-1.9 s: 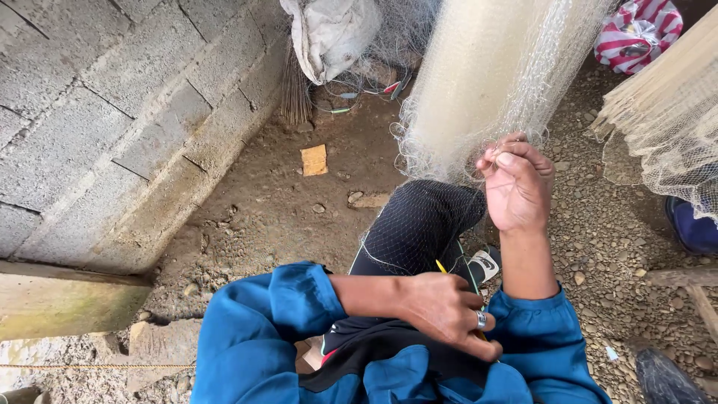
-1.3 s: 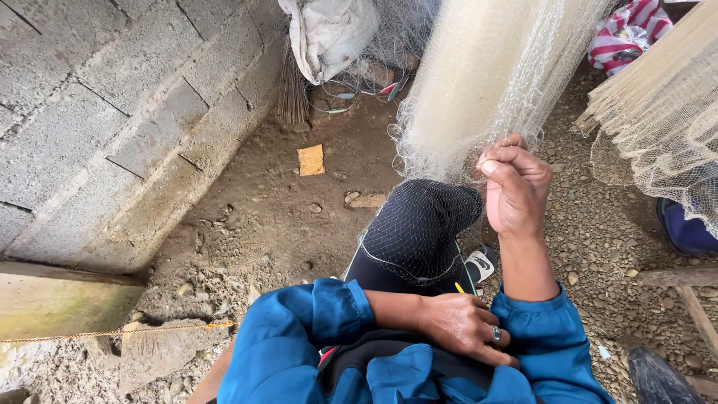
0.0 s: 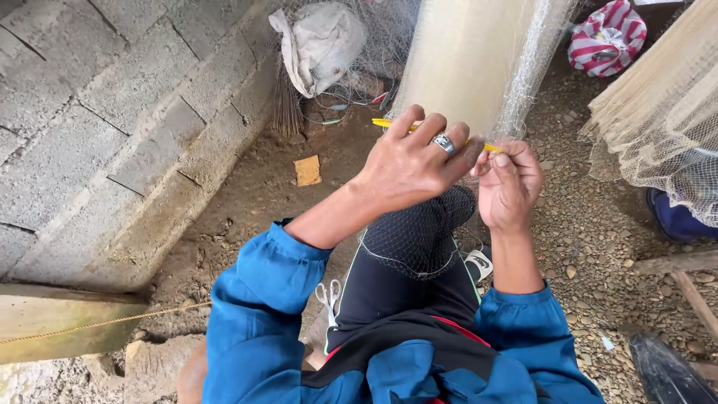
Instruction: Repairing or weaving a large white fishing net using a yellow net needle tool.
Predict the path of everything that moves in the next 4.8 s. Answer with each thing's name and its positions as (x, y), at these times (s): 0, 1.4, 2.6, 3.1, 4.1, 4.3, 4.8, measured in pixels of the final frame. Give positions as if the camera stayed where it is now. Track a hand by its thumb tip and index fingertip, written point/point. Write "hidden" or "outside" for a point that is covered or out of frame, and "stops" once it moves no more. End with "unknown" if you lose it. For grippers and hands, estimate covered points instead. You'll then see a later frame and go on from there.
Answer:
yellow net needle: (435, 135) (460, 144) (512, 354) (490, 297) (427, 127) (433, 127) (507, 249)
large white fishing net: (477, 73) (477, 80) (462, 95) (456, 92) (476, 80) (478, 79) (468, 86)
left hand: (471, 145)/(474, 144) (470, 180)/(456, 186) (506, 355)/(530, 357) (571, 403)/outside (458, 131)/(465, 137) (454, 128)/(469, 137) (526, 291)/(527, 286)
right hand: (500, 157)/(495, 156) (486, 147)/(481, 142) (478, 163)/(475, 165) (512, 160)/(504, 157) (502, 160)/(492, 165) (505, 158)/(492, 164) (500, 164)/(481, 167)

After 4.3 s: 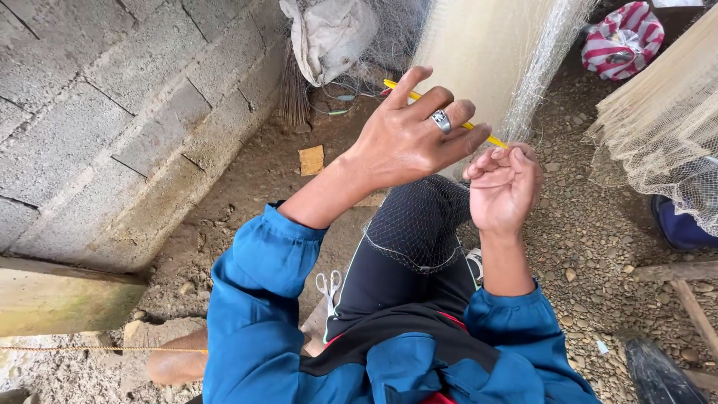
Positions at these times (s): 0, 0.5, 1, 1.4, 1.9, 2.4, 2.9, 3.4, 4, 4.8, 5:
yellow net needle: (447, 114) (514, 242) (542, 389) (553, 389) outside (681, 400) (687, 389) (694, 380) (689, 372) (489, 127) (492, 112)
large white fishing net: (494, 70) (482, 76) (475, 87) (472, 86) (484, 86) (479, 83) (479, 78) (490, 83) (490, 84) (487, 51) (485, 46)
left hand: (468, 116)/(482, 126) (531, 284)/(532, 279) (516, 369)/(552, 384) (534, 372)/(564, 389) outside (622, 399)/(665, 399) (612, 403)/(670, 384) (663, 374)/(701, 364) (656, 367)/(692, 357) (524, 131)/(524, 119) (519, 118)/(520, 110)
right hand: (515, 152)/(502, 157) (510, 158)/(490, 160) (511, 166)/(499, 163) (498, 176)/(504, 169) (593, 164)/(592, 166) (564, 183)/(602, 167) (522, 161)/(552, 148) (544, 139)/(580, 124) (566, 133)/(599, 130) (539, 136)/(575, 113) (529, 126)/(564, 108)

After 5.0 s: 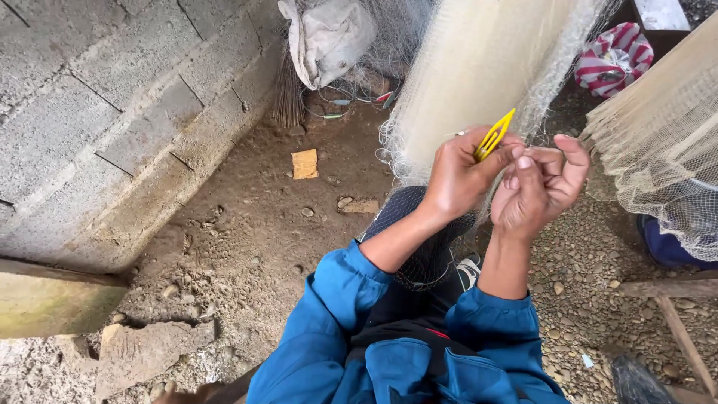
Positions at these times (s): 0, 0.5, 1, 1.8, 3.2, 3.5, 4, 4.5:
yellow net needle: (489, 143) (489, 147) (460, 133) (461, 146) (552, 403) (483, 132) (450, 142) (483, 181)
large white fishing net: (485, 76) (488, 65) (483, 64) (484, 70) (481, 109) (492, 91) (494, 96) (487, 92)
left hand: (516, 151)/(517, 143) (478, 147)/(485, 135) (471, 138)/(468, 132) (466, 154)/(467, 144) outside (512, 134)/(526, 122) (473, 141)/(483, 148) (513, 219)/(502, 218)
right hand: (525, 158)/(561, 142) (497, 152)/(524, 119) (496, 156)/(521, 124) (484, 161)/(518, 128) (518, 182)/(524, 181) (517, 176)/(516, 175) (517, 176)/(516, 176) (506, 166)/(513, 177)

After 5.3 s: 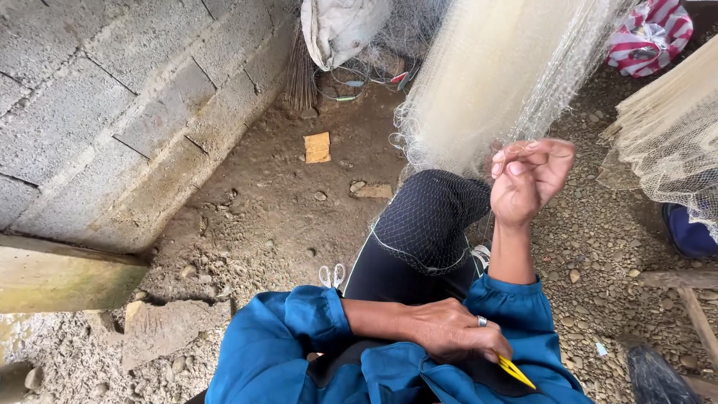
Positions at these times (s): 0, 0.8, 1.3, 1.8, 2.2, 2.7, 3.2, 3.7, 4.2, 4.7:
yellow net needle: (503, 361) (547, 380) (480, 101) (527, 132) (571, 322) (568, 336) (530, 199) (551, 318) (553, 341) (526, 219)
large white fishing net: (501, 79) (502, 77) (525, 58) (525, 50) (506, 72) (507, 75) (514, 76) (509, 75) (505, 76) (503, 77)
left hand: (488, 355)/(505, 351) (525, 378)/(559, 370) (510, 104)/(490, 122) (550, 151)/(547, 155) (597, 356)/(625, 380) (583, 354)/(601, 374) (536, 214)/(558, 198) (537, 309)/(567, 311) (541, 333)/(580, 341) (517, 224)/(533, 218)
right hand: (513, 162)/(538, 151) (512, 159)/(516, 160) (504, 158)/(505, 151) (505, 167)/(509, 156) (510, 151)/(514, 152) (519, 146)/(513, 148) (531, 145)/(531, 149) (527, 148)/(521, 148) (527, 146)/(524, 145) (533, 146)/(533, 148)

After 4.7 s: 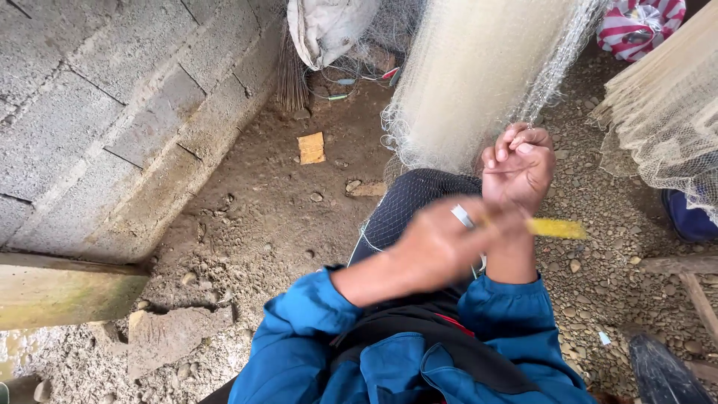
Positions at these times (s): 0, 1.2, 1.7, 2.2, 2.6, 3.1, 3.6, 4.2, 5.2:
yellow net needle: (510, 224) (510, 144) (547, 144) (606, 144) (460, 151) (467, 313) (471, 314) (478, 342) (464, 112)
large white fishing net: (485, 76) (515, 60) (518, 44) (512, 47) (501, 61) (485, 71) (482, 73) (478, 75) (502, 56)
left hand: (502, 230)/(517, 224) (519, 159)/(536, 147) (536, 131)/(537, 139) (585, 141)/(640, 123) (485, 177)/(478, 181) (496, 334)/(491, 338) (492, 320)/(499, 329) (488, 362)/(507, 360) (506, 140)/(499, 139)
right hand: (519, 146)/(519, 148) (525, 141)/(525, 150) (511, 139)/(506, 169) (512, 147)/(515, 152) (510, 159)/(512, 151) (502, 157)/(509, 151) (496, 164)/(497, 162) (494, 160)/(497, 159) (523, 152)/(519, 151)

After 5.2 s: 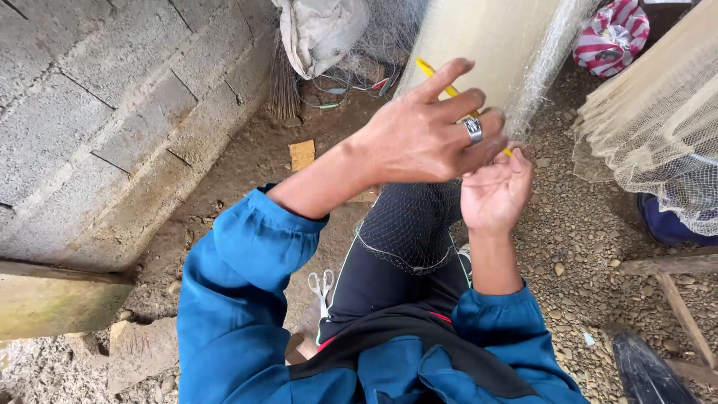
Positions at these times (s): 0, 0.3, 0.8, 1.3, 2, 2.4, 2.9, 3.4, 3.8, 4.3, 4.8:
yellow net needle: (464, 108) (461, 99) (482, 131) (462, 315) (461, 331) (495, 353) (572, 360) (588, 347) (583, 342) (582, 335) (577, 335)
large white fishing net: (494, 62) (494, 65) (487, 63) (473, 79) (468, 88) (468, 90) (475, 87) (475, 83) (477, 81) (485, 76) (485, 82)
left hand: (503, 132)/(496, 133) (494, 120)/(487, 121) (517, 152)/(520, 159) (489, 343)/(484, 337) (471, 338)/(486, 344) (489, 356)/(511, 352) (564, 364)/(584, 347) (578, 349)/(598, 332) (574, 342)/(594, 327) (574, 338)/(592, 322) (567, 336)/(587, 322)
right hand: (514, 151)/(511, 149) (510, 153)/(504, 156) (522, 155)/(505, 147) (508, 161)/(498, 159) (494, 175)/(493, 173) (488, 184)/(492, 176) (536, 169)/(545, 167) (536, 152)/(557, 140) (547, 151)/(555, 152) (540, 150)/(565, 139) (539, 159)/(578, 141)

